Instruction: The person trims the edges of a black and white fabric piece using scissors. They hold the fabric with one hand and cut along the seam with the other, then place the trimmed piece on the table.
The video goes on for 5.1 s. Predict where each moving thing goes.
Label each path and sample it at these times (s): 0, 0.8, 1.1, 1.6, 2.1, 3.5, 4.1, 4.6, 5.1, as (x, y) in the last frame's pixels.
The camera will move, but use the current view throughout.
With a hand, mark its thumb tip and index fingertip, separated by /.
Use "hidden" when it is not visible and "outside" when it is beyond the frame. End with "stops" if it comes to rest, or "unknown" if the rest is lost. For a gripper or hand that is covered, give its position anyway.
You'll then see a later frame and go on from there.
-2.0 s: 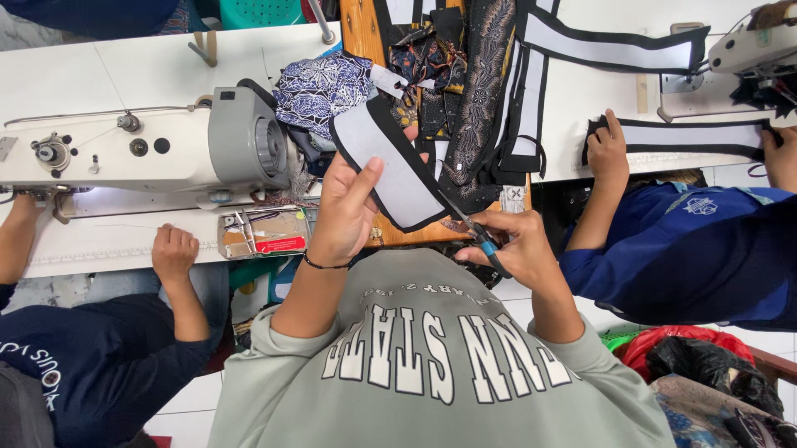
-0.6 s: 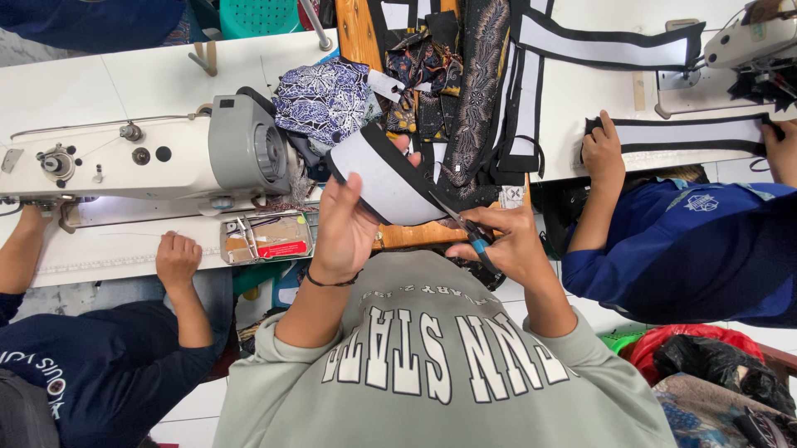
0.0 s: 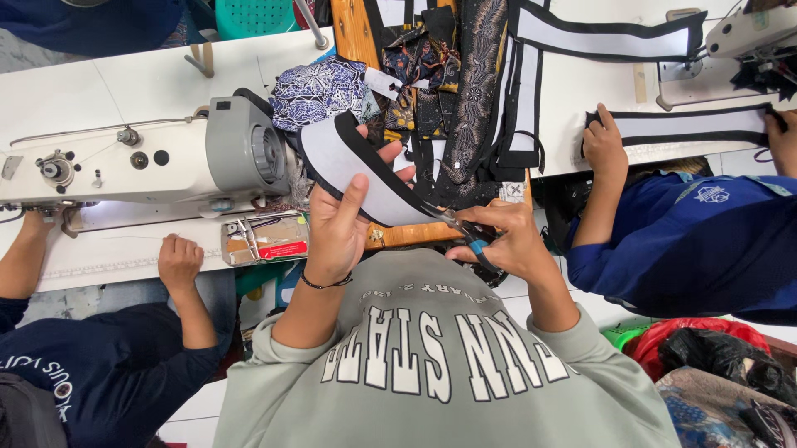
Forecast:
scissors with blue and black handles: (466, 231) (460, 231) (460, 232) (459, 230) (456, 228) (451, 227) (448, 226) (445, 225) (440, 225)
black and white fabric collar piece: (364, 178) (358, 184) (359, 185) (357, 185) (359, 188) (352, 186) (351, 189) (353, 191) (335, 185)
left hand: (360, 175)/(363, 132) (358, 185)/(360, 143) (359, 184)/(362, 143) (361, 188)/(361, 145) (369, 195)/(369, 153) (347, 183)/(350, 142) (350, 189)/(354, 149) (360, 193)/(364, 153) (341, 187)/(354, 151)
right hand: (449, 259)/(456, 218) (440, 252)/(466, 212) (441, 255)/(466, 213) (441, 248)/(468, 212) (435, 245)/(464, 211) (433, 248)/(458, 210) (428, 247)/(453, 208) (426, 246)/(449, 206) (421, 250)/(444, 207)

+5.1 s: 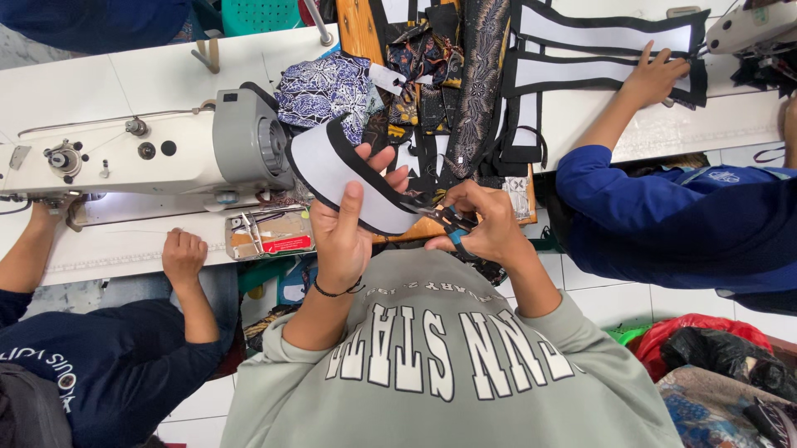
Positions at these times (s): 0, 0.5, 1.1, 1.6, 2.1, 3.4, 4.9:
black and white fabric collar piece: (345, 180) (350, 186) (357, 190) (349, 185) (352, 187) (337, 170) (332, 166)
left hand: (351, 182)/(364, 147) (358, 190)/(371, 158) (371, 196)/(383, 161) (356, 187)/(372, 153) (362, 194)/(379, 160) (358, 192)/(368, 156) (360, 196)/(368, 167)

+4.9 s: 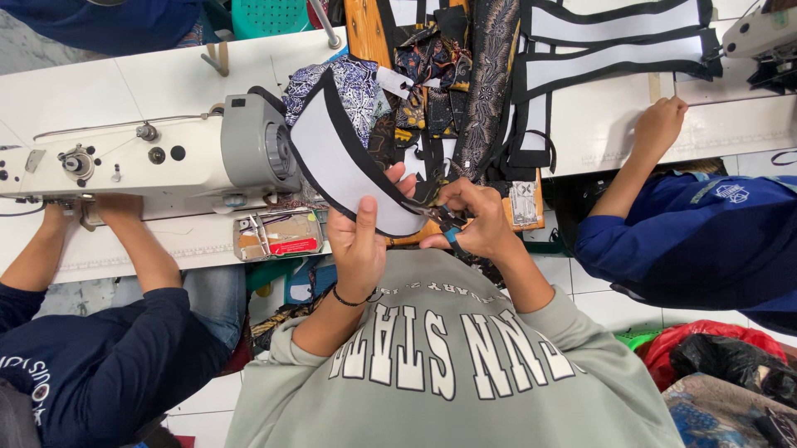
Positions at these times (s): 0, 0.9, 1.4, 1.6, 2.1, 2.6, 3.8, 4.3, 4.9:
black and white fabric collar piece: (340, 168) (337, 163) (332, 167) (333, 168) (334, 168) (338, 171) (350, 177) stops

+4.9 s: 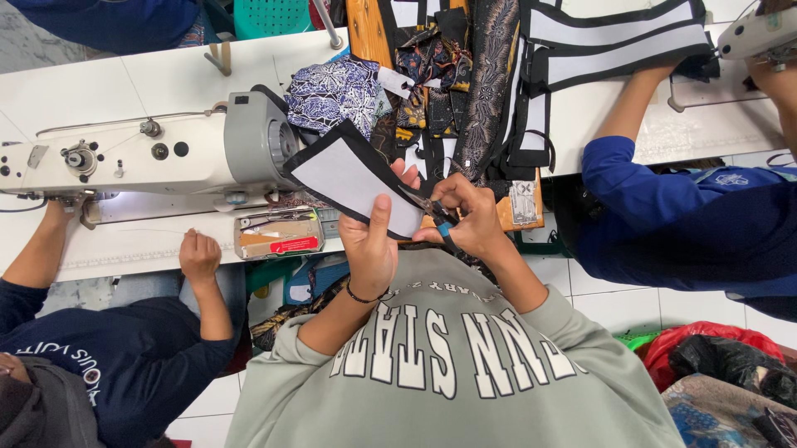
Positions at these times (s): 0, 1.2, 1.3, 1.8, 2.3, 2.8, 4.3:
black and white fabric collar piece: (355, 182) (367, 190) (368, 190) (376, 193) (378, 195) (384, 198) (397, 207)
left hand: (384, 194)/(388, 167) (383, 190)/(387, 163) (383, 189)/(389, 163) (377, 186)/(394, 159) (378, 188)/(397, 162) (389, 191)/(399, 163) (389, 195)/(407, 167)

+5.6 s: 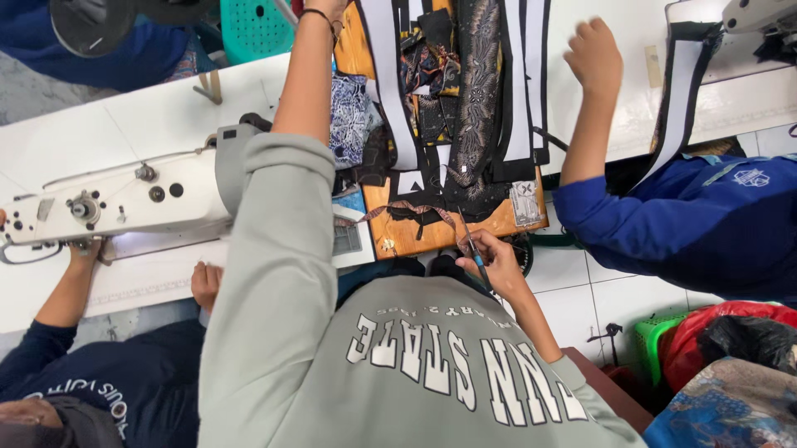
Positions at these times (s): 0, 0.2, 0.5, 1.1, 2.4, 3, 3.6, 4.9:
scissors with blue and black handles: (474, 251) (478, 246) (485, 241) (484, 244) (531, 186) (527, 247) (581, 228) (588, 224)
black and white fabric collar piece: (389, 81) (399, 84) (412, 88) (401, 90) (385, 85) stops
black and white fabric collar piece: (518, 81) (518, 81) (518, 81) (518, 81) (487, 99) (404, 175) (444, 168) (488, 186)
right hand: (455, 264)/(463, 247) (460, 257)/(468, 243) (468, 245)/(478, 236) (470, 251)/(482, 241) (488, 189)/(514, 166) (488, 261)/(503, 237) (537, 250)/(543, 202) (534, 225)/(559, 210)

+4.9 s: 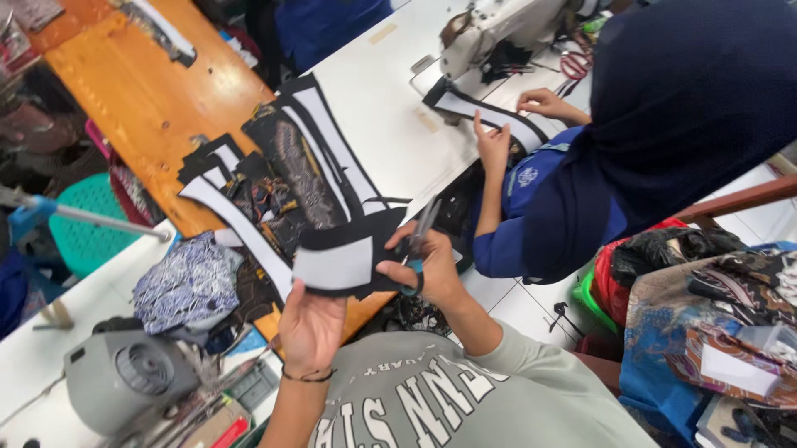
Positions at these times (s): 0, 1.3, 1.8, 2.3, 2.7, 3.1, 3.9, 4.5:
scissors with blue and black handles: (416, 246) (384, 286) (360, 303) (347, 309) (353, 248) (346, 250) (333, 322) (330, 313)
black and white fabric collar piece: (342, 259) (279, 266) (261, 264) (263, 276) (273, 277) (286, 280) (240, 294) (258, 294)
left hand: (301, 277)/(317, 260) (261, 295)/(288, 261) (234, 307)/(269, 263) (243, 320)/(280, 279) (254, 313)/(282, 278) (284, 304)/(283, 284) (238, 315)/(233, 290) (256, 314)/(255, 291)
right hand: (380, 269)/(391, 248) (344, 299)/(355, 267) (348, 333)/(345, 307) (336, 336)/(328, 308) (325, 290)/(321, 250) (318, 291)/(314, 258) (324, 355)/(321, 329) (318, 341)/(321, 320)

